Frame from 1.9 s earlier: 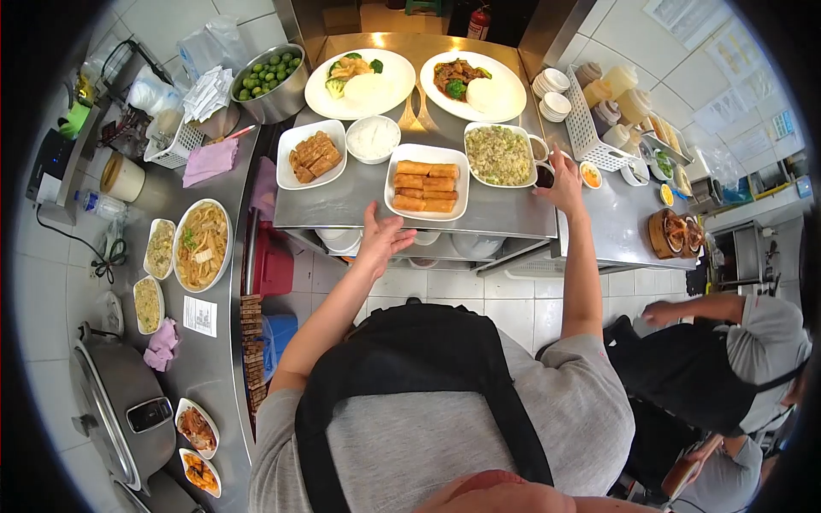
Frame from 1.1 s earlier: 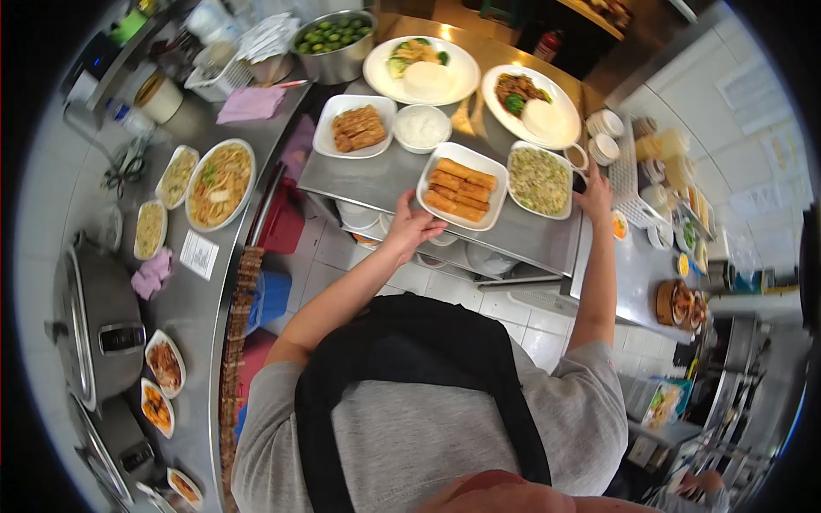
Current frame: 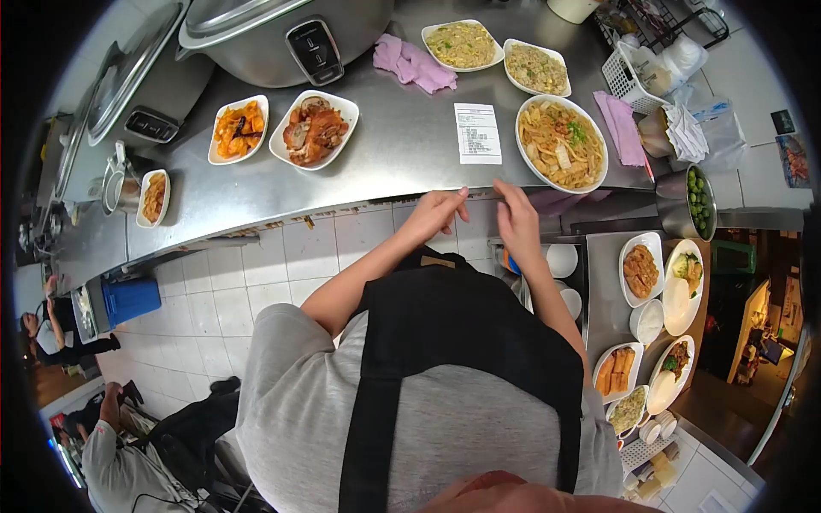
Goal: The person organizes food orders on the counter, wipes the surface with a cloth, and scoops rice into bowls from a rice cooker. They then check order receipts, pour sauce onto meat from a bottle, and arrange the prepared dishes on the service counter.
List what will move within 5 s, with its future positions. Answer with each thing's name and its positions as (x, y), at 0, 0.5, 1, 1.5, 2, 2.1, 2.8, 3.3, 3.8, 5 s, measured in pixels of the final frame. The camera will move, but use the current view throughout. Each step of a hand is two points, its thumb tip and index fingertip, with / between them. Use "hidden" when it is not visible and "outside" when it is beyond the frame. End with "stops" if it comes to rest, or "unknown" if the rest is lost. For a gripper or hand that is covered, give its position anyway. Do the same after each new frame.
white square dish of roast chicken: (313, 130) (313, 130) (313, 130) (313, 130) (313, 130) (313, 130) (324, 132) (503, 108) (632, 238) (589, 482)
printed order receipt: (477, 133) (474, 128) (468, 128) (467, 127) (466, 136) (467, 135) (646, 75) (685, 118) hidden hidden
left hand: (465, 193)/(464, 215) (444, 142)/(442, 130) (449, 144)/(446, 117) (451, 147)/(448, 117) (452, 155)/(447, 116) (454, 155)/(447, 114) (334, 165)/(343, 160) (476, 143)/(481, 145) (590, 225)/(585, 238) (574, 467)/(564, 468)
right hand: (504, 203)/(502, 186) (475, 156)/(475, 138) (468, 156)/(462, 140) (462, 154)/(455, 136) (484, 135)/(491, 111) (480, 135)/(490, 111) (661, 84)/(662, 64) (704, 125)/(705, 124) (675, 285)/(682, 281) (593, 497)/(600, 498)

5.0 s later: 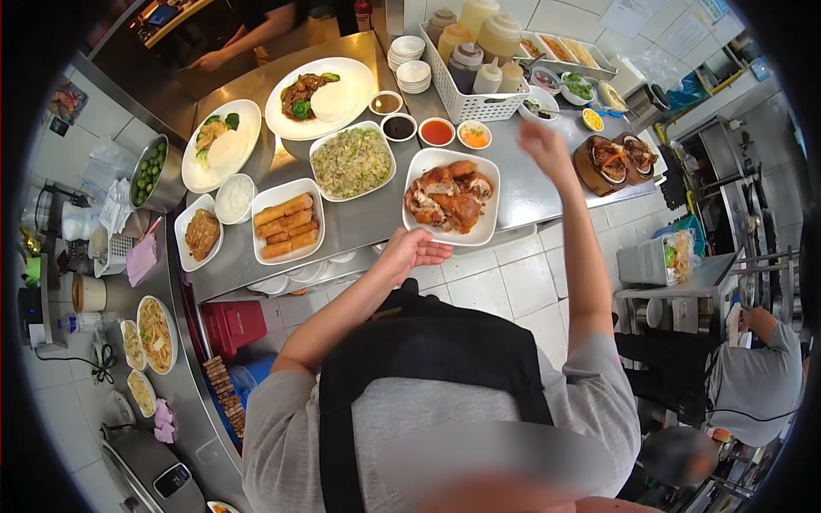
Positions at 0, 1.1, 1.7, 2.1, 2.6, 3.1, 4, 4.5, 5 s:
white square dish of roast chicken: (452, 196) (499, 173) (509, 179) (504, 176) (505, 180) (493, 175) (452, 176) (466, 177) (490, 171)
squeeze bottle of amber sauce: (511, 74) (550, 187) (573, 165) (584, 174) (589, 166) (576, 165) (499, 37) stops
squeeze bottle of brown sauce: (499, 40) (499, 40) (499, 40) (499, 40) (499, 40) (499, 40) (527, 52) (543, 59) (562, 195)
left hand: (428, 233)/(441, 239) (483, 205)/(490, 211) (493, 209)/(500, 215) (490, 206)/(499, 213) (485, 213)/(491, 218) (477, 209)/(485, 213) (439, 217)/(452, 219) (451, 215)/(463, 219) (479, 205)/(488, 210)
right hand: (518, 144)/(522, 128) (542, 202)/(547, 175) (555, 180)/(558, 158) (564, 193)/(567, 175) (569, 177)/(575, 162) (560, 185)/(561, 163) (493, 82)/(508, 64) (538, 61)/(548, 52) (538, 207)/(536, 174)

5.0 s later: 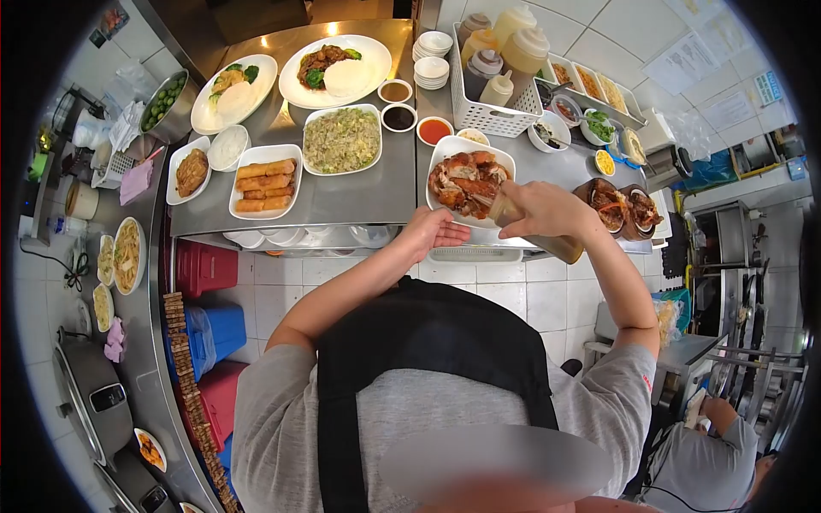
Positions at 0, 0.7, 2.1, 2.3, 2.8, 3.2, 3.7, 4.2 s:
white square dish of roast chicken: (470, 182) (472, 186) (422, 217) (372, 241) (272, 281) (212, 281) (210, 249) (227, 222)
white dish of spring rolls: (266, 182) (266, 182) (266, 182) (266, 182) (266, 182) (266, 182) (272, 172) (273, 144)
squeeze bottle of brown sauce: (536, 226) (546, 215) (541, 87) (530, 92) (530, 92) (530, 92) (530, 92) hidden
left hand: (450, 213)/(460, 222) (452, 220)/(461, 226) (398, 265)/(413, 260) (357, 292)/(371, 284) (263, 324)/(277, 318) (208, 322)/(222, 316) (202, 289)/(216, 284) (210, 259)/(224, 259)
right hand: (505, 232)/(515, 198) (513, 222)/(527, 190) (531, 85)/(559, 68) (513, 91)/(531, 76) (263, 235)/(276, 231) (282, 217)/(285, 210) (291, 192)/(293, 187) (287, 168)/(294, 164)

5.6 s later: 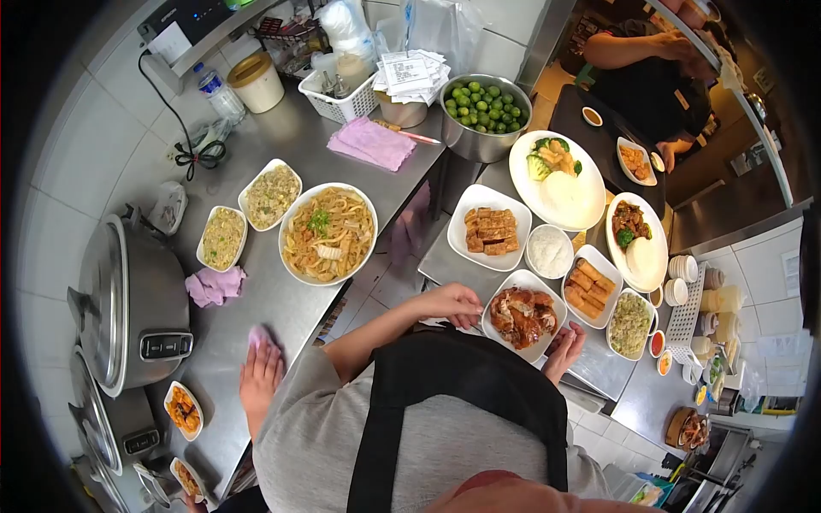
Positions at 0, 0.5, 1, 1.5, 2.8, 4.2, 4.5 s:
printed order receipt: (407, 72) (406, 71) (414, 68) (398, 40) (410, 47) hidden hidden
left hand: (480, 307)/(480, 307) (383, 72)/(376, 65) (397, 80)/(397, 61) (383, 44)/(378, 41) (396, 47)/(394, 45) (398, 74)/(398, 53) (391, 59)/(395, 51)

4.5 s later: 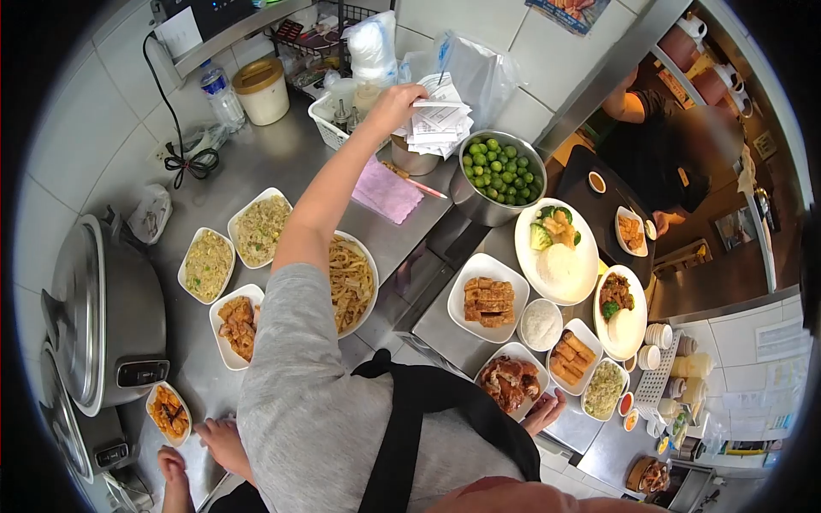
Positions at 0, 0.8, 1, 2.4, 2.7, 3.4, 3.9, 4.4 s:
bunch of order receipts: (439, 103) (428, 78) (433, 83) (431, 81) (434, 87) stops
left hand: (417, 103)/(424, 96) (412, 84)/(407, 88) (412, 83)/(414, 81) (417, 81)/(417, 77) (419, 88)/(421, 81) (425, 93)/(425, 82) unknown
right hand: (557, 397)/(559, 389) (587, 373)/(592, 362) (504, 199)/(511, 179) (447, 117)/(451, 113) (454, 101)/(458, 101) (456, 106)/(461, 99) (454, 122)/(461, 121) (443, 135)/(446, 125)

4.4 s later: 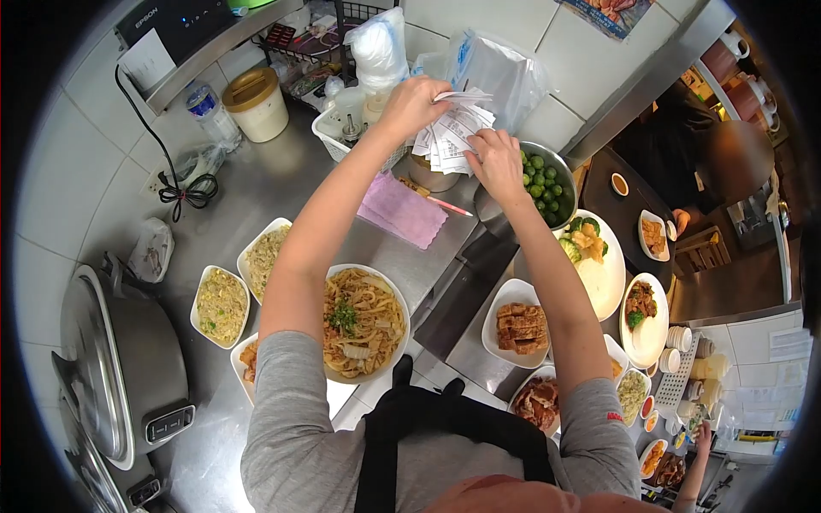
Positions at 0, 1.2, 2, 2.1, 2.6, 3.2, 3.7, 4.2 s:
printed order receipt: hidden hidden hidden hidden (537, 133) (659, 309) (662, 345) (643, 356)
bunch of order receipts: (463, 96) (485, 85) (469, 96) (469, 86) (518, 95) (636, 289) (643, 305) (636, 318)
left hand: (449, 104)/(449, 92) (462, 87)/(464, 80) (445, 103)/(458, 99) (446, 94)/(459, 89) (500, 95)/(520, 98) (630, 276)/(637, 270) (640, 296)/(649, 260) (632, 307)/(637, 300)
right hand: (470, 153)/(473, 142) (483, 147)/(479, 144) (478, 94)/(481, 95) (478, 82)/(491, 74) (561, 120)/(577, 108) (674, 319)/(676, 313) (672, 353)/(689, 339) (663, 359)/(661, 348)

